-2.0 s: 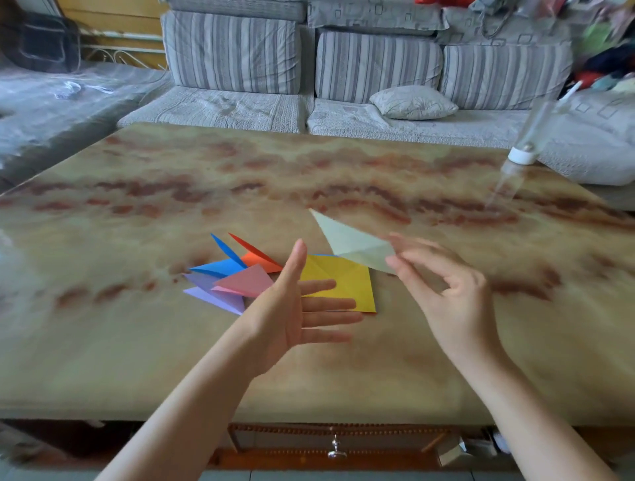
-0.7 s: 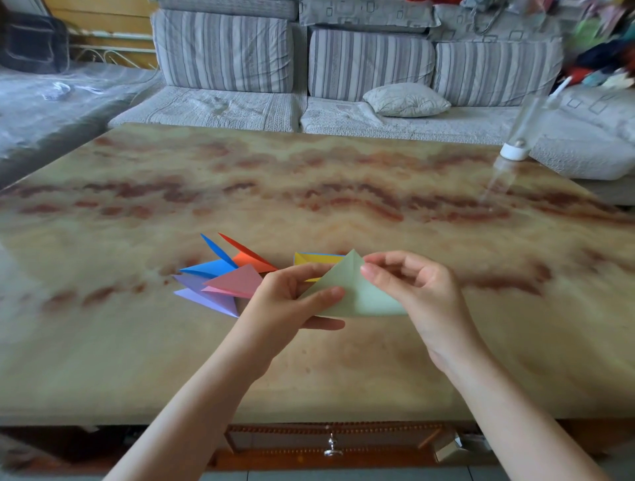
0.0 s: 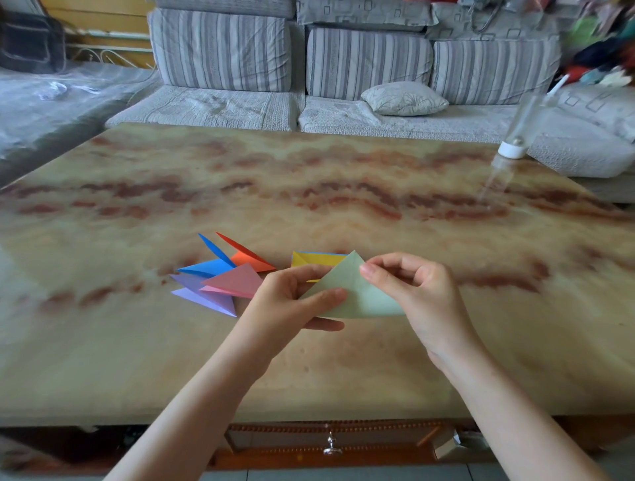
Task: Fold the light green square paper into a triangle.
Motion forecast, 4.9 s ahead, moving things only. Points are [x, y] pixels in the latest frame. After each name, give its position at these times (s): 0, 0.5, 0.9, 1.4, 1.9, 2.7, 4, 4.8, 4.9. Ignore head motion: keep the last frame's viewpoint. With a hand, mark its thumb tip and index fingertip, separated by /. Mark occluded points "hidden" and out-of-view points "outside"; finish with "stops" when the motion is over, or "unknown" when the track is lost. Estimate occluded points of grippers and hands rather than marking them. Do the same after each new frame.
light green paper: [353, 292] [349, 290] [335, 263] [333, 256] [331, 258] [329, 258] [352, 282] [335, 265] [339, 262]
left hand: [345, 294]/[352, 277] [356, 314]/[351, 301] [345, 284]/[341, 279] [347, 276]/[343, 271] [342, 277]/[337, 273] [339, 278]/[335, 273] [315, 251]/[332, 263] [323, 283]/[334, 267] [325, 286]/[340, 271]
right hand: [362, 266]/[362, 272] [360, 258]/[360, 269] [341, 295]/[342, 297] [354, 276]/[358, 281] [380, 262]/[381, 264] [360, 269]/[351, 284] [366, 281]/[364, 279] [352, 287]/[351, 280] [360, 275]/[356, 274]

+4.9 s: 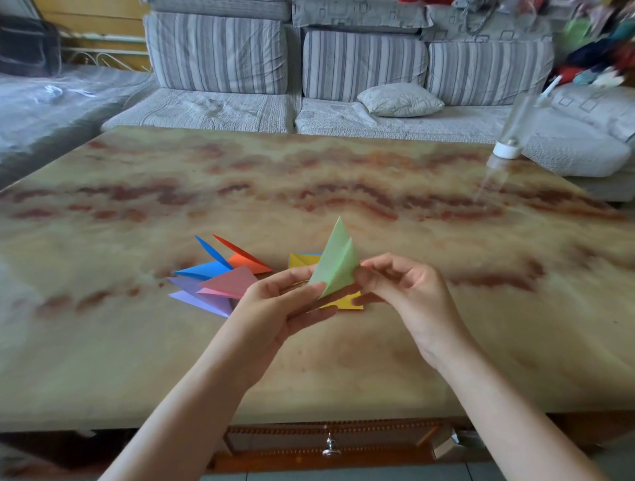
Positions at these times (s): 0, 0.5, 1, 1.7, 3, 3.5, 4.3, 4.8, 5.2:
light green paper: [335, 263] [345, 283] [346, 291] [356, 298] [352, 304] [352, 303] [340, 293] [337, 295] [331, 307]
left hand: [321, 287]/[336, 272] [312, 257]/[325, 248] [324, 271]/[320, 255] [325, 270]/[327, 264] [352, 288]/[342, 275] [344, 286]/[341, 297] [330, 277]/[325, 291] [326, 280]/[324, 292] [340, 280]/[339, 283]
right hand: [355, 276]/[352, 275] [356, 270]/[356, 265] [344, 284]/[341, 272] [342, 280]/[345, 279] [350, 285]/[350, 285] [357, 273]/[348, 279] [348, 287]/[346, 287] [350, 295]/[351, 296] [340, 302]/[343, 305]

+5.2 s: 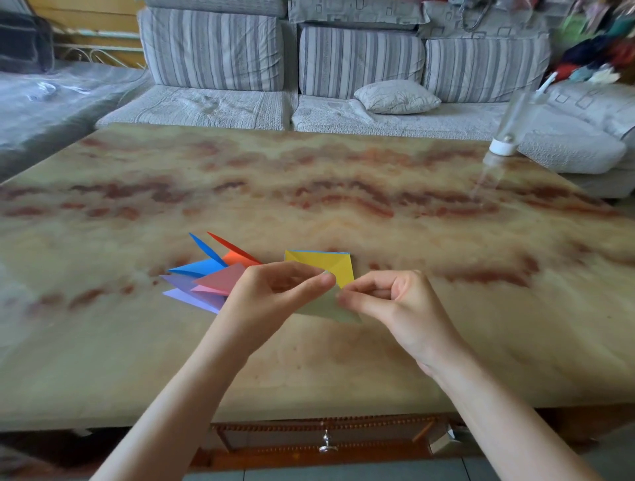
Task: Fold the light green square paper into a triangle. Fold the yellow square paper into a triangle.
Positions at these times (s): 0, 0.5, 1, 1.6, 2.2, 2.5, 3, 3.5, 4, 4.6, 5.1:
light green paper: [325, 303] [316, 304] [297, 289] [314, 296] [298, 271] [325, 302] [318, 287] [253, 303] [210, 303] stops
yellow paper: [325, 265] [325, 265] [325, 265] [325, 265] [325, 265] [325, 265] [325, 265] [325, 265] [307, 266] [293, 266] [304, 258]
left hand: [334, 277]/[334, 280] [316, 273]/[317, 286] [301, 255]/[298, 271] [312, 265]/[312, 278] [280, 241]/[285, 253] [327, 275]/[326, 287] [289, 247]/[294, 257] [249, 280]/[253, 277] [252, 253]/[256, 251] [297, 262]/[302, 252] [306, 269]/[316, 246]
right hand: [335, 299]/[337, 301] [332, 302]/[332, 307] [344, 288]/[339, 295] [331, 289]/[334, 293] [342, 296]/[340, 305] [324, 287]/[329, 285] [335, 286]/[338, 286] [326, 317]/[325, 284] [351, 276]/[349, 277] [351, 273]/[343, 275] [338, 285]/[339, 286]

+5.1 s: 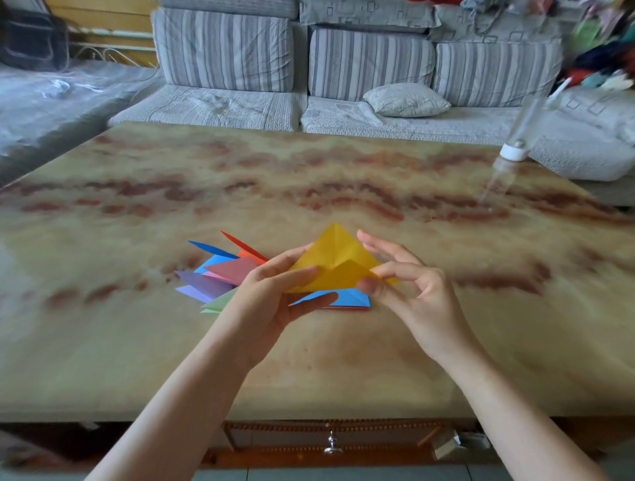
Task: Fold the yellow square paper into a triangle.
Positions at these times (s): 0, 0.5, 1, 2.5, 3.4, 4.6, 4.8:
yellow paper: [335, 261] [354, 275] [353, 279] [356, 269] [358, 270] [355, 288] [353, 293]
left hand: [319, 271]/[330, 248] [345, 285]/[345, 263] [346, 287]/[345, 264] [336, 262]/[335, 271] [334, 267]/[336, 276] [358, 274]/[324, 296] [348, 281]/[340, 293]
right hand: [353, 287]/[353, 288] [365, 269]/[378, 258] [361, 272]/[372, 263] [336, 282]/[329, 284] [350, 279]/[343, 278] [349, 296]/[341, 300] [347, 302]/[341, 309]

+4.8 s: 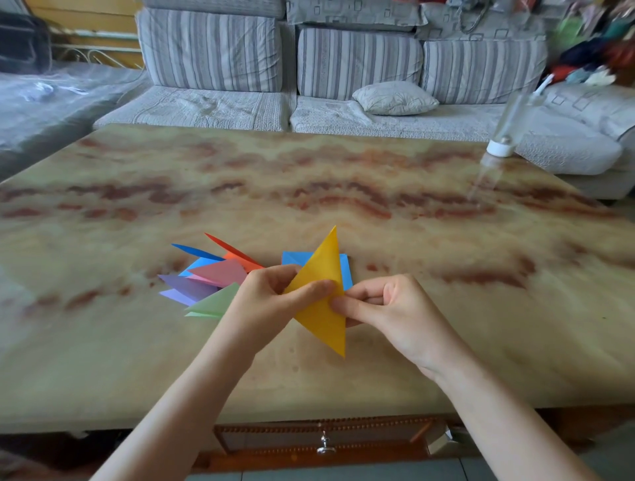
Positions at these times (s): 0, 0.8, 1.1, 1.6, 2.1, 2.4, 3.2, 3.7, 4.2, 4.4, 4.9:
yellow paper: [320, 293] [299, 272] [282, 266] [314, 280] [311, 290] [306, 301] [327, 279] [331, 267] [341, 276] [337, 283] [344, 290]
left hand: [332, 280]/[325, 292] [311, 256]/[307, 269] [299, 246]/[297, 261] [331, 264]/[329, 274] [323, 259]/[324, 272] [306, 245]/[310, 255] [316, 270]/[315, 254] [320, 280]/[333, 266] [307, 246]/[324, 243] [317, 254]/[317, 238] [322, 258]/[320, 250]
right hand: [331, 301]/[326, 308] [329, 306]/[321, 315] [335, 315]/[328, 321] [330, 284]/[327, 286] [326, 293]/[328, 294] [323, 300]/[327, 299] [342, 279]/[340, 283] [337, 285]/[338, 281] [354, 268]/[356, 260] [349, 272]/[349, 264] [341, 273]/[340, 271]

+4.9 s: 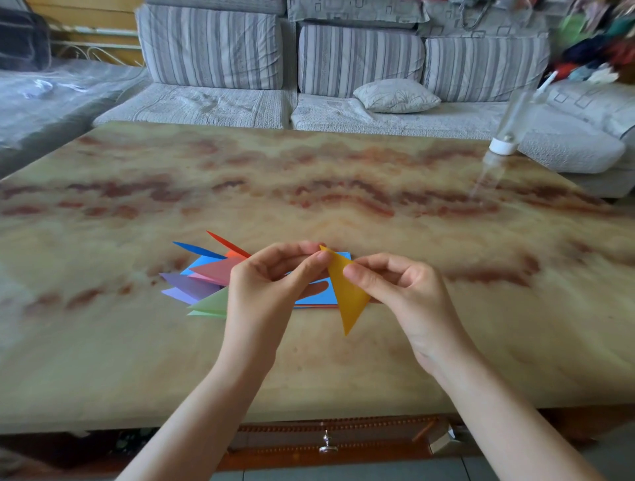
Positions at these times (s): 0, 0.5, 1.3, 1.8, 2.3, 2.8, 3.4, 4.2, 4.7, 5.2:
yellow paper: [349, 289] [359, 290] [362, 287] [354, 282] [353, 279] [348, 296] [328, 302] [309, 282] [317, 282] [308, 289]
left hand: [327, 256]/[324, 249] [328, 254]/[331, 250] [339, 256]/[328, 247] [338, 263]/[334, 258] [333, 258]/[330, 258] [344, 270]/[347, 264] [332, 263]/[332, 277] [297, 241]/[301, 256] [311, 245]/[312, 260] [302, 250]/[303, 265]
right hand: [345, 271]/[344, 270] [348, 269]/[351, 269] [354, 268]/[354, 266] [366, 260]/[357, 261] [362, 267]/[353, 266] [349, 277]/[346, 280] [335, 288]/[333, 293] [340, 296]/[339, 303] [343, 271]/[339, 283] [330, 294]/[331, 302]

